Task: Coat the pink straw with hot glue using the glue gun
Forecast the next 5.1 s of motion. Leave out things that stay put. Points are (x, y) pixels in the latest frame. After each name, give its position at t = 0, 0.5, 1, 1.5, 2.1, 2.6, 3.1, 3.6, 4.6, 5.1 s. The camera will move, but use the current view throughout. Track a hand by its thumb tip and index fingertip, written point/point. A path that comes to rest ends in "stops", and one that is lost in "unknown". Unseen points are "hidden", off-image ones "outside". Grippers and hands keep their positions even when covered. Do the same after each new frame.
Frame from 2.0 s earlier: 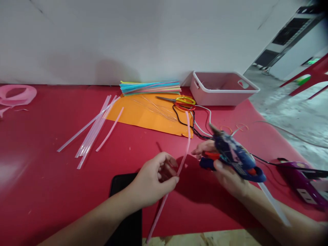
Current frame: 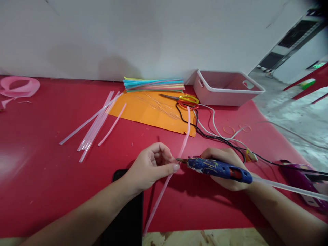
blue hot glue gun: (218, 169) (220, 168) (223, 167) (225, 168) (221, 167) (222, 167) (222, 165) (220, 162) (224, 157) (224, 163)
left hand: (184, 167)/(168, 160) (185, 167)/(168, 160) (184, 168)/(171, 157) (183, 168)/(172, 154) (184, 170)/(173, 156) (183, 170)/(173, 158) stops
right hand: (206, 171)/(204, 167) (208, 168)/(206, 166) (211, 166)/(207, 163) (211, 166)/(208, 164) (209, 167)/(205, 164) (209, 164)/(206, 162) (208, 164)/(207, 160) (208, 163)/(206, 159) (213, 156)/(209, 152) (212, 161)/(209, 157)

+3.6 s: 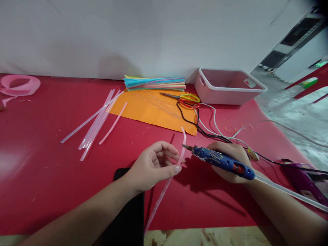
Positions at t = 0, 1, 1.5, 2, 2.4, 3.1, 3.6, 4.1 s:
long bent pink straw: (175, 172) (175, 172) (175, 171) (176, 171) (176, 170) (169, 163) (172, 167) (174, 167)
blue hot glue gun: (222, 161) (225, 156) (226, 162) (226, 162) (232, 167) (221, 180) (213, 184) (213, 181)
left hand: (184, 169)/(174, 157) (184, 170)/(174, 158) (184, 170)/(174, 158) (185, 171)/(167, 162) (184, 167)/(168, 157) (177, 153)/(163, 147) (176, 150)/(163, 145) (176, 154)/(162, 146)
right hand: (210, 162)/(208, 157) (214, 155)/(211, 151) (214, 160)/(211, 156) (214, 158)/(210, 154) (214, 161)/(213, 157) (208, 170)/(205, 168) (203, 182)/(199, 174) (203, 180)/(198, 171)

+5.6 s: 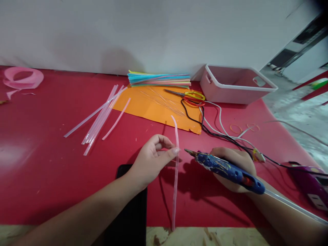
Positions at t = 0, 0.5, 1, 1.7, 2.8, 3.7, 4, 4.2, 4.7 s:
long bent pink straw: (177, 169) (179, 169) (179, 166) (181, 167) (184, 170) stops
blue hot glue gun: (228, 172) (224, 170) (222, 170) (223, 167) (226, 166) (227, 163) (259, 153) (240, 159) (233, 155)
left hand: (181, 149)/(168, 147) (185, 162)/(174, 146) (184, 163)/(174, 144) (188, 168)/(177, 143) (189, 174)/(182, 145) (191, 178)/(182, 140) (188, 172)/(177, 136) (188, 169)/(176, 138) (185, 173)/(179, 149)
right hand: (212, 166)/(210, 162) (210, 167)/(208, 162) (211, 169)/(206, 164) (210, 166)/(207, 163) (211, 165)/(209, 162) (212, 163)/(211, 160) (218, 148)/(210, 150) (207, 160)/(203, 157) (214, 175)/(194, 151)

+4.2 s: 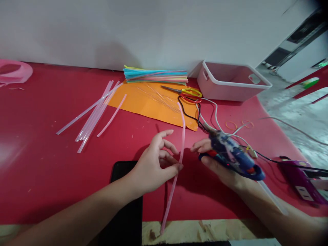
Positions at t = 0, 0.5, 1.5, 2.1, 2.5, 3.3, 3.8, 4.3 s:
blue hot glue gun: (233, 154) (228, 150) (227, 163) (221, 171) (220, 167) (218, 166) (220, 165) (221, 163)
left hand: (183, 165)/(171, 135) (180, 169)/(175, 145) (183, 158)/(175, 159) (189, 168)/(176, 165) (187, 166)/(176, 164) (185, 164)/(177, 157) (186, 165)/(180, 155) (184, 166)/(182, 155)
right hand: (202, 156)/(198, 153) (208, 170)/(189, 147) (199, 160)/(194, 159) (206, 166)/(194, 163) (204, 161)/(197, 161) (205, 160)/(197, 159) (205, 159)/(198, 158) (208, 157)/(199, 156)

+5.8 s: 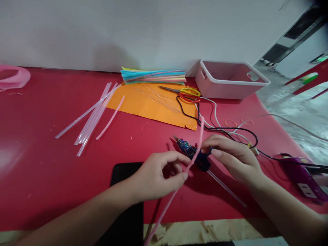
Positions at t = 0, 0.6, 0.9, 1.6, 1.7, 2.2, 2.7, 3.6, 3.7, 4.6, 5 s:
long bent pink straw: (183, 176) (188, 184) (187, 184) (172, 173) (172, 172) (174, 173) (175, 173) (173, 173) (173, 174) stops
blue hot glue gun: (195, 154) (195, 154) (195, 154) (195, 154) (196, 156) (227, 138) (223, 163) (225, 162) (223, 165) (221, 164) (224, 163)
left hand: (190, 178)/(190, 167) (195, 183)/(193, 178) (194, 182)/(190, 182) (184, 157)/(179, 157) (184, 158)/(179, 157) (186, 158)/(177, 153) (188, 163)/(181, 158) (187, 163)/(183, 156) (187, 164)/(183, 157) (186, 164)/(182, 156) (185, 167)/(184, 155)
right hand: (210, 151)/(199, 149) (208, 160)/(204, 158) (207, 159)/(202, 158) (211, 152)/(199, 145) (215, 156)/(196, 147) (217, 145)/(213, 136) (213, 164)/(209, 155) (218, 161)/(213, 153) stops

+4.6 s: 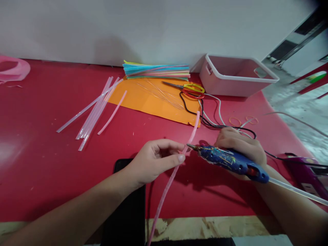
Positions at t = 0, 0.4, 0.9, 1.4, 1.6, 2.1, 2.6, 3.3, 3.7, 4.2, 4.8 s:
long bent pink straw: (175, 172) (175, 172) (175, 173) (176, 175) (176, 175) (176, 177) (176, 177) (177, 179) (178, 180) (177, 178) (189, 195)
blue hot glue gun: (232, 161) (235, 161) (235, 159) (236, 157) (237, 157) (238, 155) (239, 155) (239, 152) (238, 150) (202, 142) (200, 145)
left hand: (190, 161)/(186, 153) (189, 164)/(188, 152) (188, 164)/(190, 148) (189, 167)/(193, 149) (189, 167)/(194, 147) (188, 168)/(194, 147) (187, 168)/(194, 147) (189, 175)/(198, 149) (189, 176)/(198, 150) (190, 169)/(198, 146) (201, 203)/(193, 181)
right hand: (224, 163)/(215, 153) (223, 161)/(216, 152) (224, 160)/(216, 150) (222, 157)/(218, 149) (223, 157)/(217, 149) (223, 154)/(219, 148) (221, 153)/(221, 147) (222, 150)/(222, 146) (221, 147)/(222, 144) (216, 147)/(204, 137) (223, 144)/(209, 143)

